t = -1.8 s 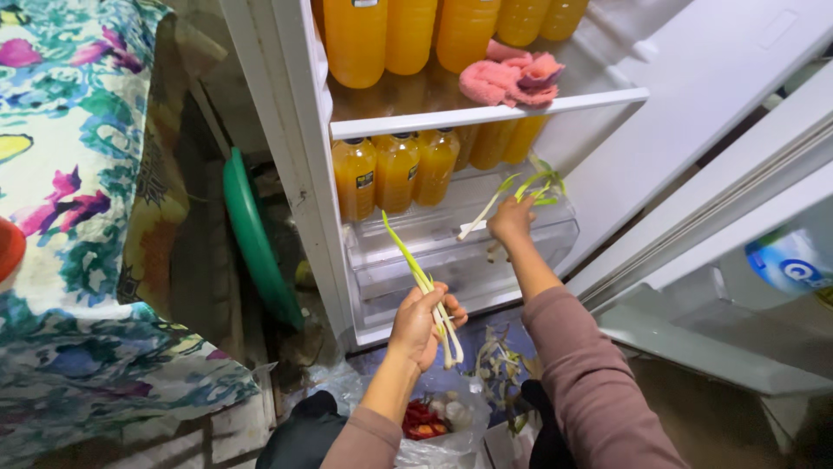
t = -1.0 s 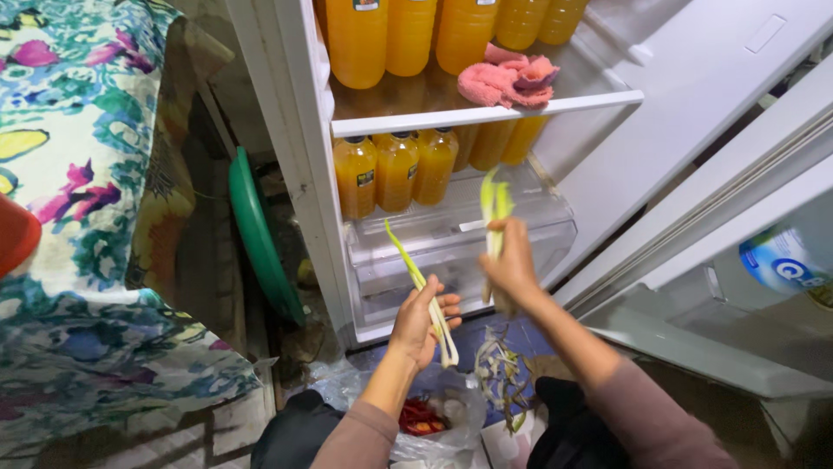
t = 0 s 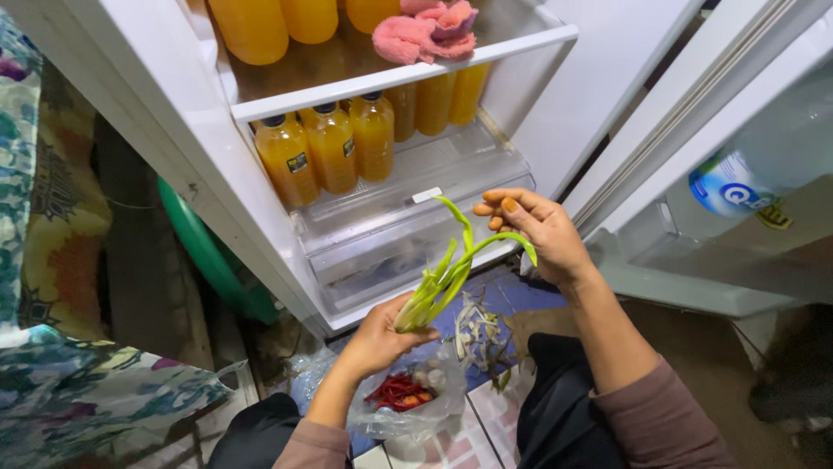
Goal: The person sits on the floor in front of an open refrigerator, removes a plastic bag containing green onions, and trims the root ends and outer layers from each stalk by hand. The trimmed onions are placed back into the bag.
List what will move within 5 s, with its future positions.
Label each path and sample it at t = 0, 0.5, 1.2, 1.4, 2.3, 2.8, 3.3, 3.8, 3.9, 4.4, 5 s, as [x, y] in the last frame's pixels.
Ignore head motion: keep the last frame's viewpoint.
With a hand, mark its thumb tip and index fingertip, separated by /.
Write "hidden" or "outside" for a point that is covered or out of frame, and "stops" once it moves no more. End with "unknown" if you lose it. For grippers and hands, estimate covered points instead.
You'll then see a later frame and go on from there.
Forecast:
bunch of green onions: [432, 289] [425, 306] [421, 295] [421, 291] [396, 290] [396, 288] [394, 283] [377, 297] [385, 303] [394, 291] [451, 342]
left hand: [436, 339]/[437, 306] [423, 353]/[427, 323] [413, 338]/[409, 317] [421, 329]/[417, 311] [393, 317]/[389, 296] [385, 316]/[388, 298] [390, 323]/[383, 303] [401, 309]/[401, 293] [406, 308]/[406, 294] [359, 357]/[316, 338] [393, 400]/[384, 400]
right hand: [507, 204]/[488, 195] [494, 227]/[489, 214] [511, 226]/[506, 221] [518, 208]/[517, 202] [514, 238]/[501, 236] [512, 258]/[501, 256] [539, 250]/[534, 245] [453, 332]/[445, 301] [415, 354]/[401, 308] [382, 340]/[381, 325] [447, 373]/[442, 353]

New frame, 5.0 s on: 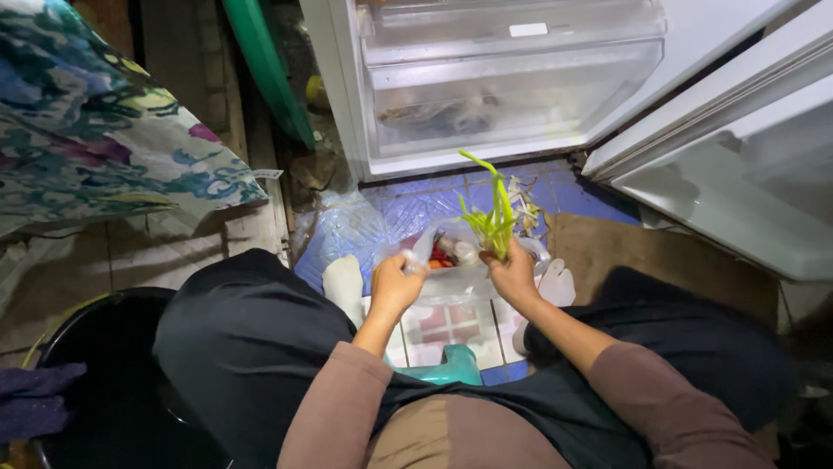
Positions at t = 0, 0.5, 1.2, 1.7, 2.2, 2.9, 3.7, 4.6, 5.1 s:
bunch of green onions: [496, 228] [440, 281] [451, 240] [457, 195] [442, 196] [426, 196] [437, 237] [526, 224] [526, 201]
clear plastic bag with chilies and garlic: [445, 263] [449, 270] [455, 236] [465, 188] [443, 234] [442, 189] [423, 235] [499, 228] [425, 227]
left hand: [421, 266]/[412, 264] [396, 288]/[392, 232] [397, 201]/[384, 187] [391, 150]/[403, 143] [486, 206]/[491, 150] [407, 157]/[442, 98] [408, 151]/[415, 116] [488, 209]/[495, 191] [449, 173]/[443, 167]
right hand: [482, 257]/[483, 237] [469, 293]/[461, 272] [560, 175]/[534, 162] [599, 80]/[592, 74] [433, 252]/[416, 234] [413, 211]/[412, 184] [442, 216]/[427, 211] [496, 122]/[488, 117] [482, 192]/[482, 182]

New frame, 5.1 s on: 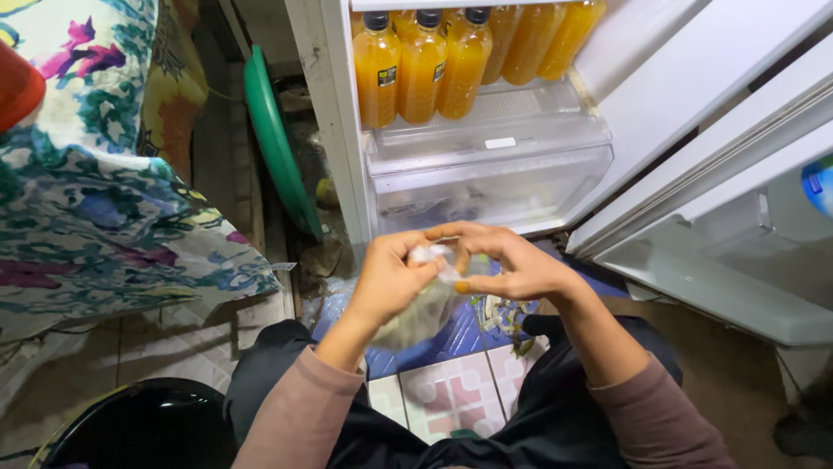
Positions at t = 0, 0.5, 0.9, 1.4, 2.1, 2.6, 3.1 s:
bunch of green onions: [504, 280] [503, 261] [502, 248] [501, 295] hidden hidden hidden
clear plastic bag with chilies and garlic: [419, 306] [447, 289] [499, 265] [500, 298] [453, 323] [463, 314] [444, 323]
left hand: [438, 260]/[432, 255] [441, 272]/[438, 266] [460, 358]/[447, 342] [460, 303]/[461, 247] [416, 322]/[426, 311] [423, 298]/[420, 297] [458, 348]/[453, 304]
right hand: [465, 275]/[465, 267] [449, 217]/[440, 224] [522, 165]/[511, 182] [533, 195]/[508, 215] [482, 307]/[480, 300] [508, 268]/[508, 263] [469, 296]/[461, 295]

